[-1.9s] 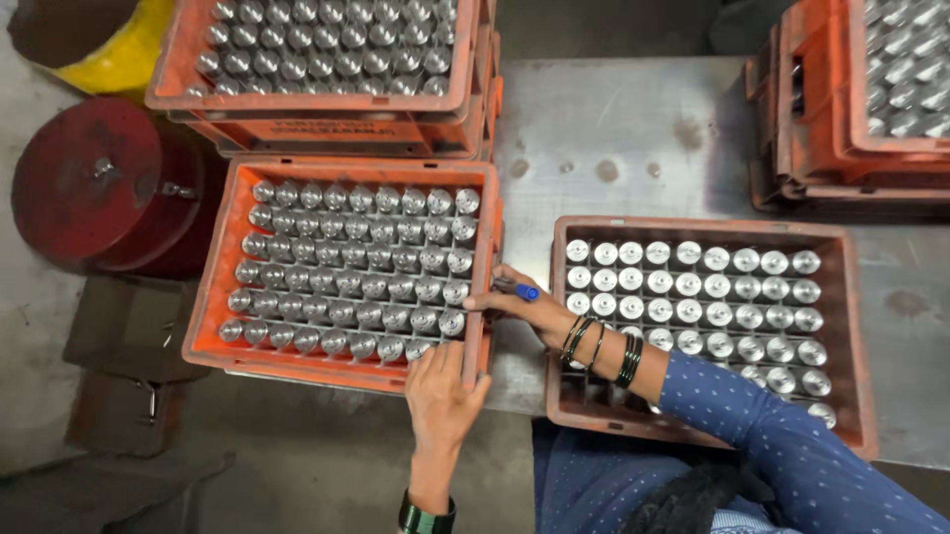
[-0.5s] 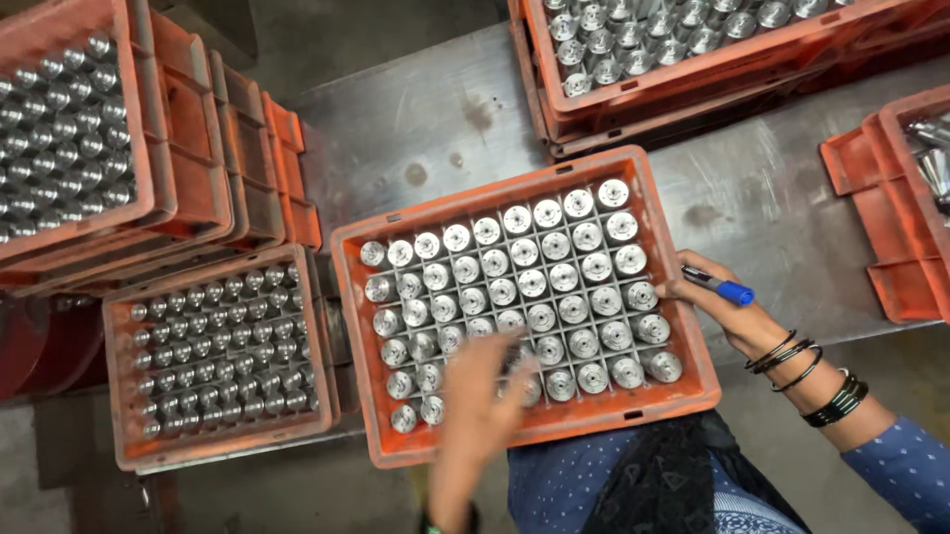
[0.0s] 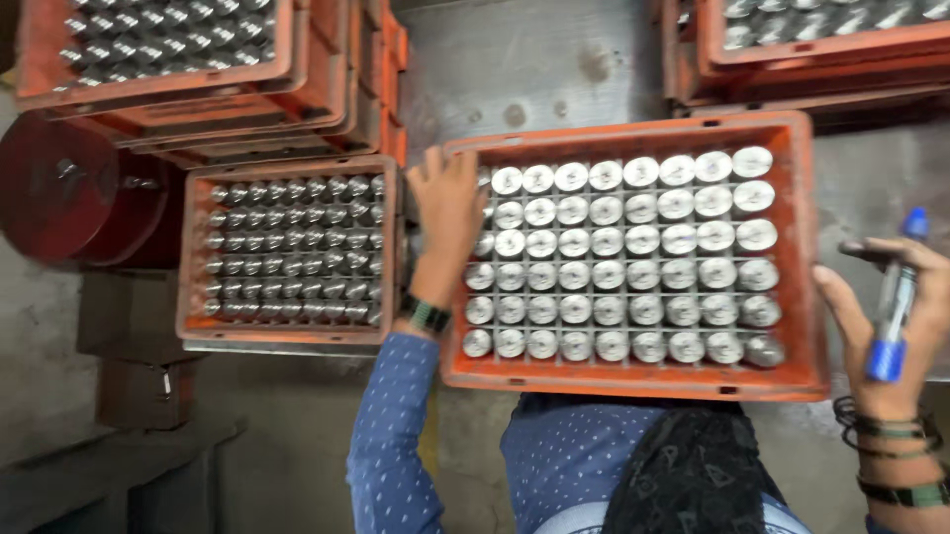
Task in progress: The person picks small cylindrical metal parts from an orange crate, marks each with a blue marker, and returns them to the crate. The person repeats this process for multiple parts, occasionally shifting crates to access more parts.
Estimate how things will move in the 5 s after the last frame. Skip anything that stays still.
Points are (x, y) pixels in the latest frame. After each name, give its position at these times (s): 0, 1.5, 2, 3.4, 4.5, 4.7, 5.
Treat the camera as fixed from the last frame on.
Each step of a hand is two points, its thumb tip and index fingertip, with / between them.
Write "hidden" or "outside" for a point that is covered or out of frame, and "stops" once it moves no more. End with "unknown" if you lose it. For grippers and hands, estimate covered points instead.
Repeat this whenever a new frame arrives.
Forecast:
blue permanent marker: (897, 297) (711, 399) (687, 443) (732, 397) (701, 423) (699, 417) (697, 404)
steel cylinder part: hidden (579, 329) (577, 330) hidden (478, 181) stops
steel cylinder part: (506, 181) (506, 181) (506, 181) hidden (578, 310) stops
left hand: (484, 191)/(472, 160) (572, 292)/(586, 290) (553, 281)/(587, 287) (500, 172)/(523, 155) (563, 265)/(584, 270) (565, 263)/(586, 269) (549, 257)/(582, 270)
right hand: (805, 279)/(855, 262) (623, 357)/(638, 342) (617, 378)/(626, 364) (657, 348)/(679, 336) (618, 356)/(630, 344) (617, 354)/(629, 342) (616, 348)/(629, 335)

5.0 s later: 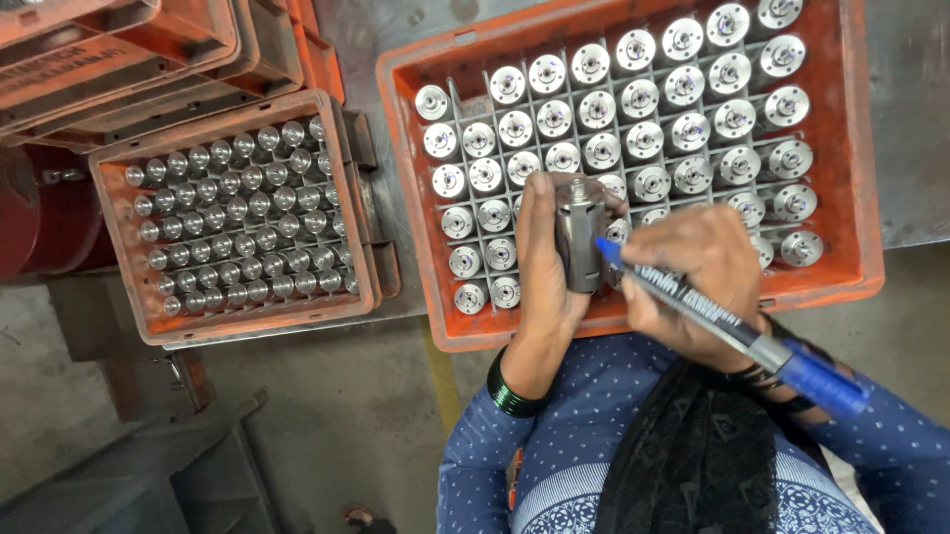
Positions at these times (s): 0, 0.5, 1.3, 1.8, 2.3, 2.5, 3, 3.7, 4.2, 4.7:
blue permanent marker: (730, 325) (761, 298) (758, 296) (760, 294) (738, 332) (764, 331) (724, 336) (737, 316) stops
steel cylinder part: (579, 237) (454, 93) (462, 95) stops
steel cylinder part: (508, 85) (508, 85) (529, 161) (542, 206) (594, 237) (594, 240) (583, 235) hidden hidden (507, 86)
steel cylinder part: (548, 74) (548, 74) (548, 74) (548, 74) (548, 74) (548, 74) (548, 74) (548, 74) (544, 79) (507, 160)
left hand: (536, 182)/(577, 188) (478, 103)/(458, 61) (490, 85)/(521, 55) (493, 157)/(542, 142) (566, 186)/(594, 186) (554, 185)/(598, 187) (551, 178)/(575, 182) (543, 119)/(541, 68) (515, 87)/(544, 59) (483, 107)/(487, 77)
right hand: (630, 275)/(644, 259) (671, 254)/(697, 235) (667, 255)/(695, 236) (664, 261)/(687, 239) (638, 274)/(653, 264) (641, 275)/(657, 264) (632, 278)/(649, 265) (655, 270)/(679, 256) (648, 276)/(675, 261) (650, 278)/(675, 262)

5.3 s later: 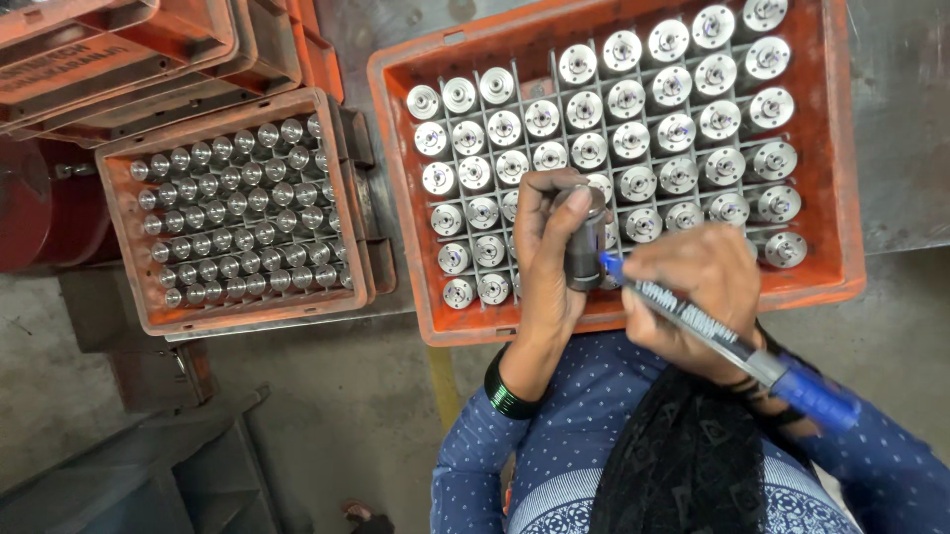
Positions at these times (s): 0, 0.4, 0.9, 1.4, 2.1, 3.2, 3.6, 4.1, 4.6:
blue permanent marker: (727, 341) (718, 358) (757, 337) (735, 308) (743, 305) (749, 333) (767, 323) (737, 306) (733, 304)
steel cylinder part: (583, 237) (587, 234) (566, 185) (554, 140) (535, 74) stops
steel cylinder part: (577, 64) (577, 64) (577, 64) (571, 61) (545, 204) (590, 243) (583, 82) hidden hidden
steel cylinder part: (622, 50) (622, 50) (622, 50) (622, 50) (622, 50) (622, 50) (622, 50) (611, 56) (587, 57)
left hand: (576, 193)/(574, 184) (560, 180)/(585, 186) (567, 144)/(547, 129) (529, 89)/(567, 53) (521, 134)/(547, 122) (549, 176)/(597, 189) (598, 106)/(564, 71) (585, 55)/(620, 23) (568, 93)/(532, 34)
right hand: (627, 280)/(642, 269) (623, 284)/(639, 272) (651, 279)/(673, 265) (649, 262)/(676, 249) (651, 268)/(677, 252) (636, 280)/(658, 270) (669, 269)/(696, 255) (657, 264)/(681, 251) (653, 263)/(678, 249)

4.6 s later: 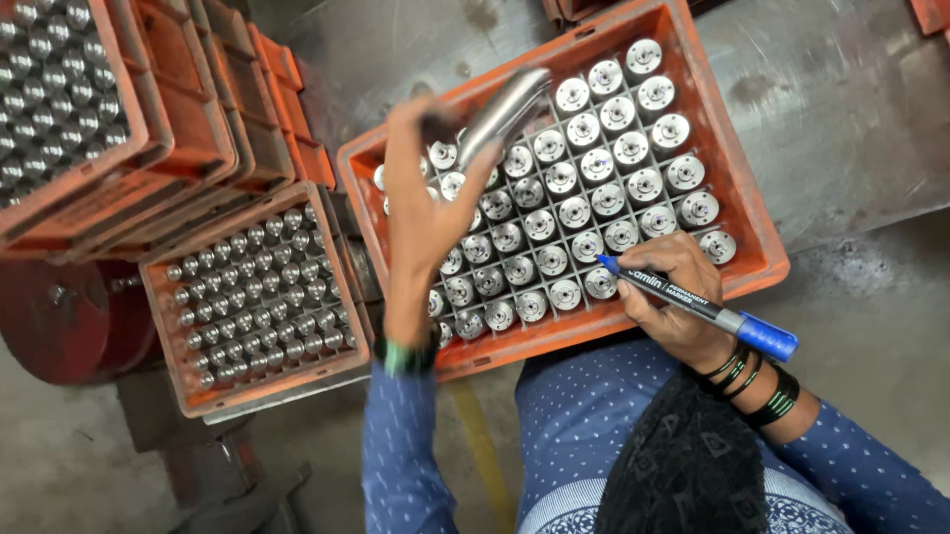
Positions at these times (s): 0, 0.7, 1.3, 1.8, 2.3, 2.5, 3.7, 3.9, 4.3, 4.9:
blue permanent marker: (695, 304) (707, 339) (678, 365) (727, 335) (714, 311) (711, 308) (691, 354) (693, 321) (686, 343) (722, 323)
steel cylinder part: (502, 119) (566, 279) (569, 281) (561, 264) hidden hidden (536, 110) stops
steel cylinder part: (572, 95) (572, 95) (572, 95) (572, 95) (572, 95) (571, 126) (569, 279) (565, 283) (563, 286) (594, 84)
left hand: (499, 148)/(460, 108) (551, 249)/(556, 243) (539, 242)/(564, 238) (547, 226)/(542, 218) (545, 118)/(568, 79) (558, 97)/(588, 62) (548, 248)/(568, 236) (530, 245)/(565, 239) (522, 247)/(561, 245) (583, 93)/(585, 30)
right hand: (616, 278)/(634, 262) (609, 302)/(621, 286) (596, 319)/(603, 307) (631, 301)/(644, 284) (629, 275)/(648, 260) (627, 275)/(645, 260) (605, 314)/(612, 298) (601, 304)/(609, 288) (603, 311)/(611, 296) (634, 282)/(653, 270)

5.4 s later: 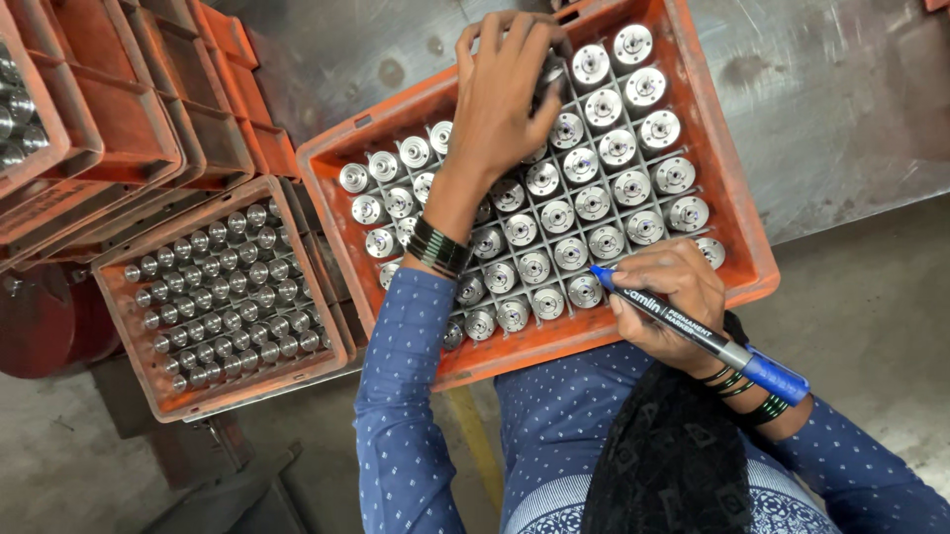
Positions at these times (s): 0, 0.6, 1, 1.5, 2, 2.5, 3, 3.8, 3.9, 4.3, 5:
blue permanent marker: (698, 332) (707, 320) (719, 346) (735, 329) (696, 344) (709, 366) (727, 333) (716, 340) (715, 335) (745, 319) (718, 334)
steel cylinder part: (591, 64) (583, 73) (556, 274) (568, 277) (562, 284) (561, 268) (638, 47) hidden hidden hidden hidden
steel cylinder part: (632, 43) (632, 43) hidden hidden hidden hidden hidden hidden hidden (554, 124) (555, 296)
left hand: (564, 88)/(563, 40) (555, 137)/(542, 75) (509, 228)/(559, 228) (538, 244)/(562, 239) (526, 241)/(562, 240) (538, 224)/(553, 220) (616, 55)/outside (609, 49)/outside (621, 38)/outside (545, 130)/(502, 84) (526, 254)/(561, 253)
right hand: (612, 286)/(630, 275) (619, 285)/(641, 269) (644, 291)/(673, 275) (611, 294)/(626, 277) (598, 311)/(607, 294) (612, 320)/(622, 304) (637, 286)/(653, 271) (624, 295)/(638, 281) (623, 293)/(636, 280) (646, 288)/(664, 269) (601, 305)/(614, 290)

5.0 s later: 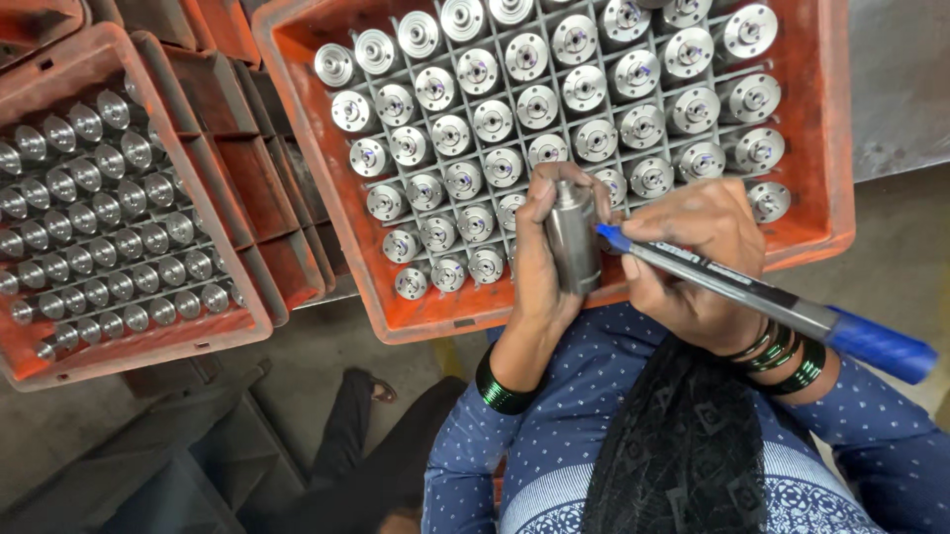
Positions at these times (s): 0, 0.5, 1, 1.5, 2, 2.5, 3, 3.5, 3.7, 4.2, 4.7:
blue permanent marker: (763, 297) (717, 337) (780, 317) (790, 283) (774, 284) (779, 291) (829, 299) (735, 353) (764, 315) (726, 343) (829, 287)
steel cylinder part: (573, 237) (563, 237) (599, 208) outside outside stops
steel cylinder part: outside outside outside outside outside outside (580, 212) (592, 231) (593, 231) (583, 228) outside
left hand: (541, 185)/(580, 186) (526, 178)/(575, 182) (587, 158)/(591, 149) outside outside (693, 10)/outside (543, 159)/(594, 156) (567, 184)/(606, 174) (556, 170)/(605, 171) (559, 167)/(586, 168) (731, 17)/outside
right hand: (627, 252)/(648, 237) (614, 273)/(631, 260) (658, 260)/(678, 245) (688, 219)/(721, 207) (674, 223)/(703, 211) (678, 225)/(707, 214) (693, 239)/(727, 222) (633, 281)/(650, 266) (638, 265)/(659, 251) (630, 274)/(648, 260) (712, 216)/(756, 205)

